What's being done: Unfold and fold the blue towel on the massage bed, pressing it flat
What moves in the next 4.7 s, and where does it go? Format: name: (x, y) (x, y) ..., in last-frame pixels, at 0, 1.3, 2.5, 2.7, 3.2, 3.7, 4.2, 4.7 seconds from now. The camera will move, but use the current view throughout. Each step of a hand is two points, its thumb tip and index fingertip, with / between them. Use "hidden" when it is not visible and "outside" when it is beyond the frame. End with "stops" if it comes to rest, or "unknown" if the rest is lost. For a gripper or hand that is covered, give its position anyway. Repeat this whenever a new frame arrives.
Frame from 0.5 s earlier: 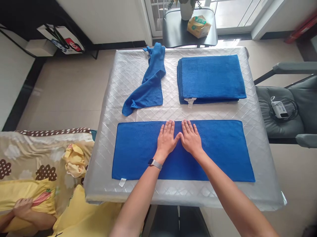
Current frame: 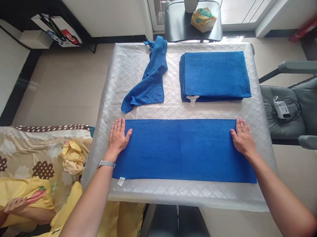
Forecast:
left hand: (132, 130)/(125, 119) (126, 153)/(117, 142) (128, 166)/(120, 154) (128, 166)/(118, 154) (182, 172)/(176, 155) (123, 161)/(113, 151) (153, 155)/(144, 141) (165, 133)/(158, 121)
right hand: (231, 131)/(237, 119) (234, 150)/(243, 138) (240, 166)/(249, 154) (240, 166)/(250, 154) (183, 164)/(185, 151) (235, 166)/(245, 154) (207, 154)/(213, 141) (199, 131)/(201, 119)

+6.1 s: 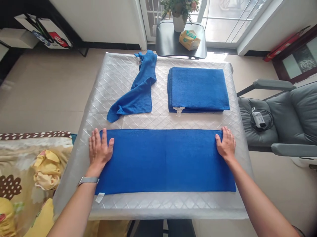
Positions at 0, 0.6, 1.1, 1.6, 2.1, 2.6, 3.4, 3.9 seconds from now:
blue towel: (165, 160) (165, 160) (170, 160) (177, 162) (152, 165) (145, 164) (140, 166) (138, 175)
left hand: (113, 140)/(105, 130) (240, 190)/(233, 185) (234, 192)/(233, 192) (239, 205)/(243, 203) (137, 207)/(139, 206) (93, 194)/(96, 190) (90, 196)/(94, 194) (65, 217)/(66, 212)
right hand: (218, 136)/(223, 128) (226, 133)/(222, 131) (226, 132)/(225, 133) (232, 134)/(233, 135) (158, 140)/(152, 137) (107, 130)/(105, 131) (103, 136)/(106, 136) (146, 152)/(142, 152)

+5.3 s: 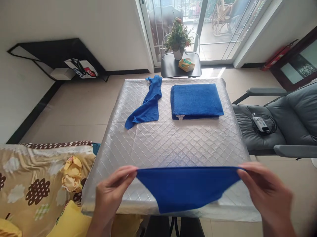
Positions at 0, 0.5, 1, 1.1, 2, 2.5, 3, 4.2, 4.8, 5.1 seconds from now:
blue towel: (187, 187) (193, 176) (200, 176) (184, 159) (171, 162) (171, 178) (174, 151) (172, 156) stops
left hand: (134, 176)/(133, 173) (152, 201)/(157, 201) unknown

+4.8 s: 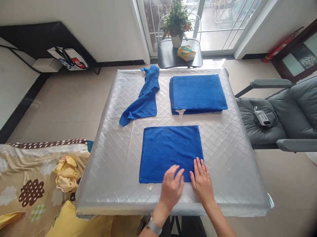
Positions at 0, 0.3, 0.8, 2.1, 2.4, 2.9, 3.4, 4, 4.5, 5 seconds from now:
left hand: (179, 177)/(182, 169) (189, 173)/(187, 159) (153, 174)/(143, 163) (158, 160)/(147, 150) (152, 161)/(141, 153) (195, 152)/(189, 138) (155, 149)/(146, 139) (195, 141)/(190, 129) (163, 139)/(156, 128) (156, 138)/(148, 128)
right hand: (193, 173)/(195, 160) (192, 172)/(195, 161) (192, 172)/(197, 161) (192, 155)/(196, 144) (191, 148)/(194, 136) (190, 143)/(193, 132) (189, 141)/(192, 131) (190, 138)/(191, 127) stops

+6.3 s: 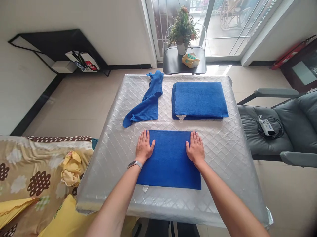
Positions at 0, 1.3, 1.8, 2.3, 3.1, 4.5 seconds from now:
left hand: (154, 141)/(148, 131) (200, 146)/(197, 135) (178, 142)/(174, 130) (156, 140)/(151, 129) (157, 139)/(150, 129) (156, 143)/(149, 133)

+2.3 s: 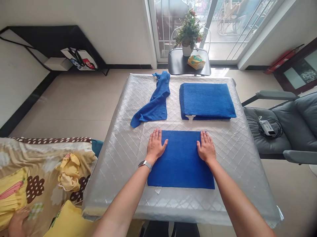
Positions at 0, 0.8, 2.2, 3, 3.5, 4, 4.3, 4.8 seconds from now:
left hand: (167, 140)/(161, 129) (168, 140)/(160, 129) (166, 143)/(159, 133) (201, 153)/(196, 140) (164, 153)/(155, 142) (206, 170)/(203, 154) (188, 169)/(183, 155) (164, 171)/(157, 160)
right hand: (198, 142)/(202, 132) (198, 142)/(200, 132) (198, 143)/(201, 133) (198, 152)/(200, 141) (198, 152)/(201, 141) (200, 169)/(203, 157) (199, 167)/(204, 156) (200, 177)/(204, 165)

